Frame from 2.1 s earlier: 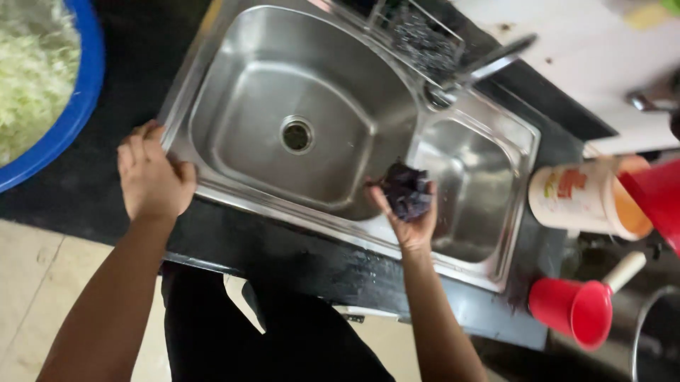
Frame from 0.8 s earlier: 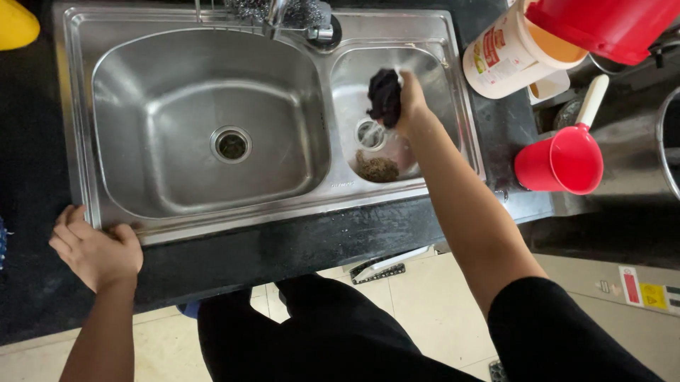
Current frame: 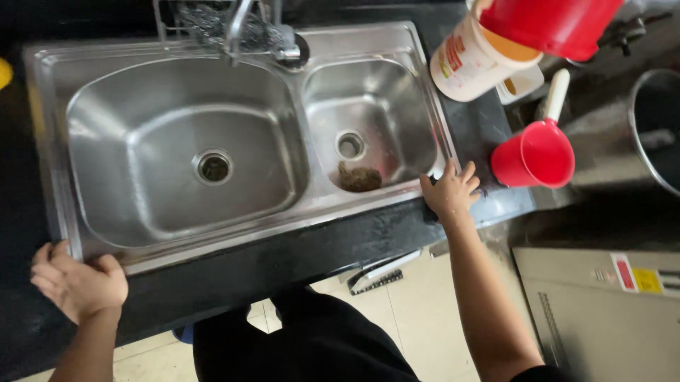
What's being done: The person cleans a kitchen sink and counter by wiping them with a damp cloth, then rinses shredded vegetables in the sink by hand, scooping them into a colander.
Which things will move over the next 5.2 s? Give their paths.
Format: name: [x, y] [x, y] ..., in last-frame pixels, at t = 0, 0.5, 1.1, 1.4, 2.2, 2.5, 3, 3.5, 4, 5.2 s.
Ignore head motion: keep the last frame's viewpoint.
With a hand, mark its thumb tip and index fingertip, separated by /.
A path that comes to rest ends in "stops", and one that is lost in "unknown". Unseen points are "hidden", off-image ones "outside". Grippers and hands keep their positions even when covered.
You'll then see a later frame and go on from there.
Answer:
round metal sink stopper: hidden hidden hidden hidden hidden hidden [162, 180] [159, 224] [165, 214] [188, 170]
left hand: [99, 265]/[64, 254] [95, 262]/[49, 254] [74, 266]/[17, 252] stops
right hand: [418, 176]/[447, 159] [349, 77]/[332, 84] [335, 18]/[321, 25] [345, 23]/[330, 48] [327, 27]/[317, 40] [320, 9]/[303, 17] [278, 110]/[284, 101] [179, 215]/[169, 212] [184, 235]/[167, 217] [216, 149]/[219, 147]

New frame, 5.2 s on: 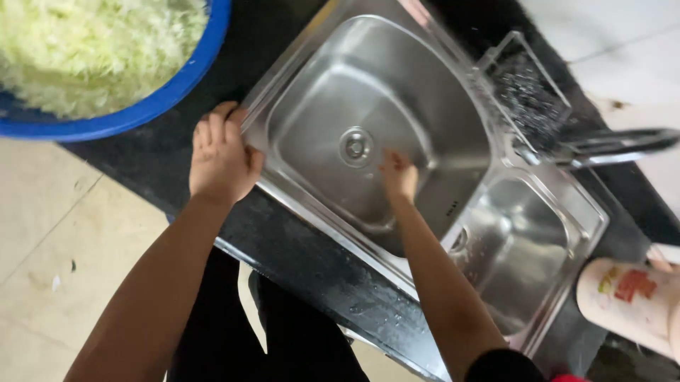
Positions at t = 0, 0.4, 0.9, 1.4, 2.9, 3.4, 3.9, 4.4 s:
narrow wooden-handled knife: hidden hidden outside outside [306, 47] [465, 171] [467, 192] [454, 178]
chrome faucet handle: [525, 153] [540, 162] [553, 168] stops
left hand: [254, 152]/[240, 111] [273, 155]/[269, 114] [473, 137]/[473, 128] [404, 188]/[398, 179] [244, 204]/[270, 200] [422, 179]/[417, 189] [426, 147]/[405, 153] [370, 116]/[348, 114]
right hand: [390, 153]/[390, 152] [547, 162]/[529, 162] [490, 161]/[487, 162] [425, 162]/[409, 157] [382, 144]/[383, 109] [460, 210]/[468, 202] [467, 242]/[475, 221] [461, 194]/[447, 205]

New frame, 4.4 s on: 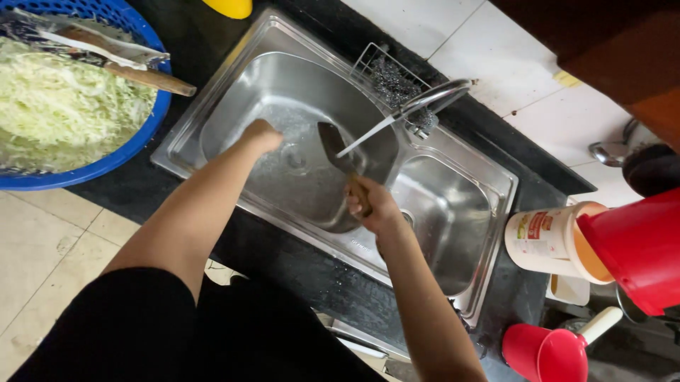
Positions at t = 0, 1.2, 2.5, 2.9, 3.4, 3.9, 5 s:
narrow wooden-handled knife: [342, 162] [220, 75] outside hidden hidden hidden hidden
white plastic grater-peeler: [104, 46] [104, 46] [104, 46] [104, 46] [33, 59] [80, 95] [321, 178]
left hand: [283, 133]/[267, 135] [58, 67]/[62, 51] outside outside outside [88, 152]/[100, 144] [249, 205]/[258, 197]
right hand: [358, 176]/[349, 187] [254, 147]/[263, 114] outside outside [64, 81]/[51, 59] [142, 133]/[155, 118] [327, 195]/[331, 194]

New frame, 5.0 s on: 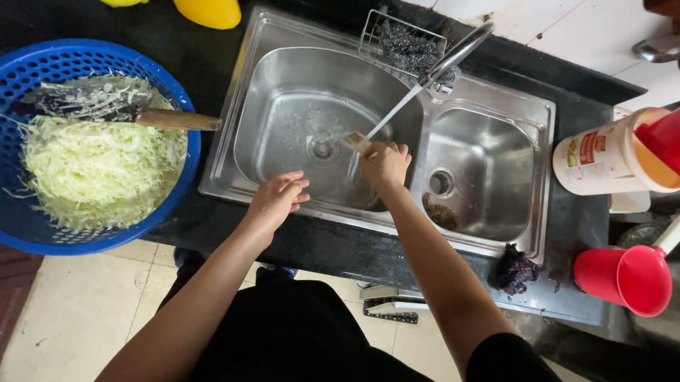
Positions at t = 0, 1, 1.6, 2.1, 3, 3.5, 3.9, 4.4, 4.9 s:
white plastic grater-peeler: [356, 141] [353, 155] [360, 159] [358, 158] [352, 167] [395, 169] [410, 178] [419, 168] [409, 180]
left hand: [297, 183]/[302, 175] [279, 182]/[281, 175] [276, 185]/[280, 177] [273, 186]/[277, 179] [264, 188]/[268, 179] [274, 193]/[277, 185] [277, 197]/[280, 189] stops
right hand: [365, 158]/[368, 156] [372, 149]/[368, 160] [382, 157]/[376, 167] [379, 156]/[374, 167] [365, 162]/[360, 169] [404, 191]/[398, 177] [427, 215]/[414, 190] [444, 172]/[440, 169] [434, 178]/[436, 180]

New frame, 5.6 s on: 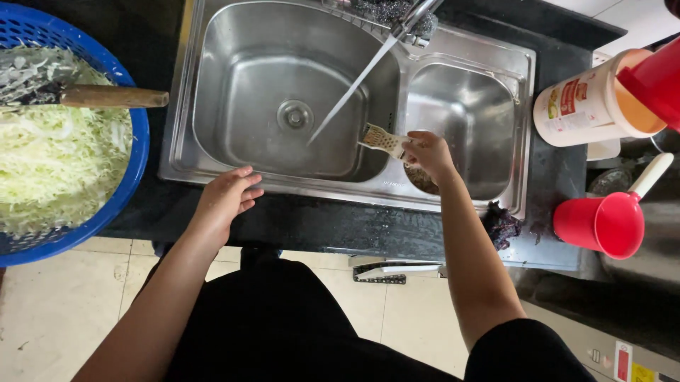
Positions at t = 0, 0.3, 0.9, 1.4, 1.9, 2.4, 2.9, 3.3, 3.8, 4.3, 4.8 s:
white plastic grater-peeler: [387, 143] [382, 154] [398, 117] [380, 131] [391, 148] [399, 147] [341, 131] [156, 95] outside outside outside
left hand: [249, 180]/[252, 171] [251, 180]/[255, 172] [251, 182]/[254, 174] [246, 181]/[250, 175] [245, 181]/[251, 174] [246, 181]/[249, 174] [238, 151]/[244, 139] [114, 154]/[126, 135] outside outside outside
right hand: [405, 145]/[409, 131] [407, 152]/[404, 144] [427, 129]/[417, 135] [414, 130]/[412, 135] [414, 144]/[417, 146] [427, 139]/[432, 140] [379, 118]/[378, 119] [177, 146]/[172, 136] outside outside outside

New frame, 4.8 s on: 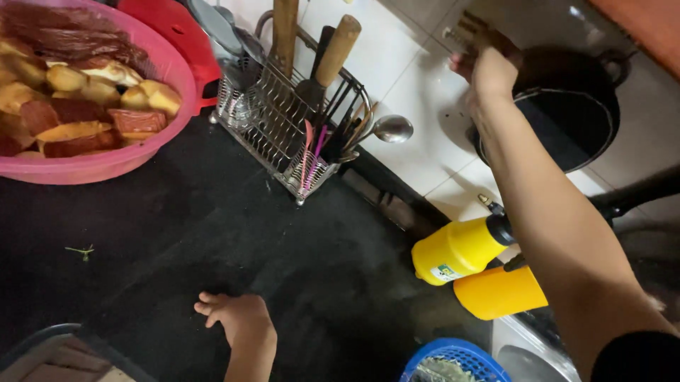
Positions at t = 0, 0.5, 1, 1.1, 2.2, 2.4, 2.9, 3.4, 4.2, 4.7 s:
wide wooden-handled cleaver: [444, 371] [444, 371] outside outside outside outside outside outside outside outside
left hand: [250, 333]/[231, 314] [244, 300]/[223, 285] [314, 355]/[299, 326] outside outside outside outside outside outside outside
right hand: [480, 34]/[477, 31] [457, 165]/[490, 147] outside outside outside outside outside outside outside outside

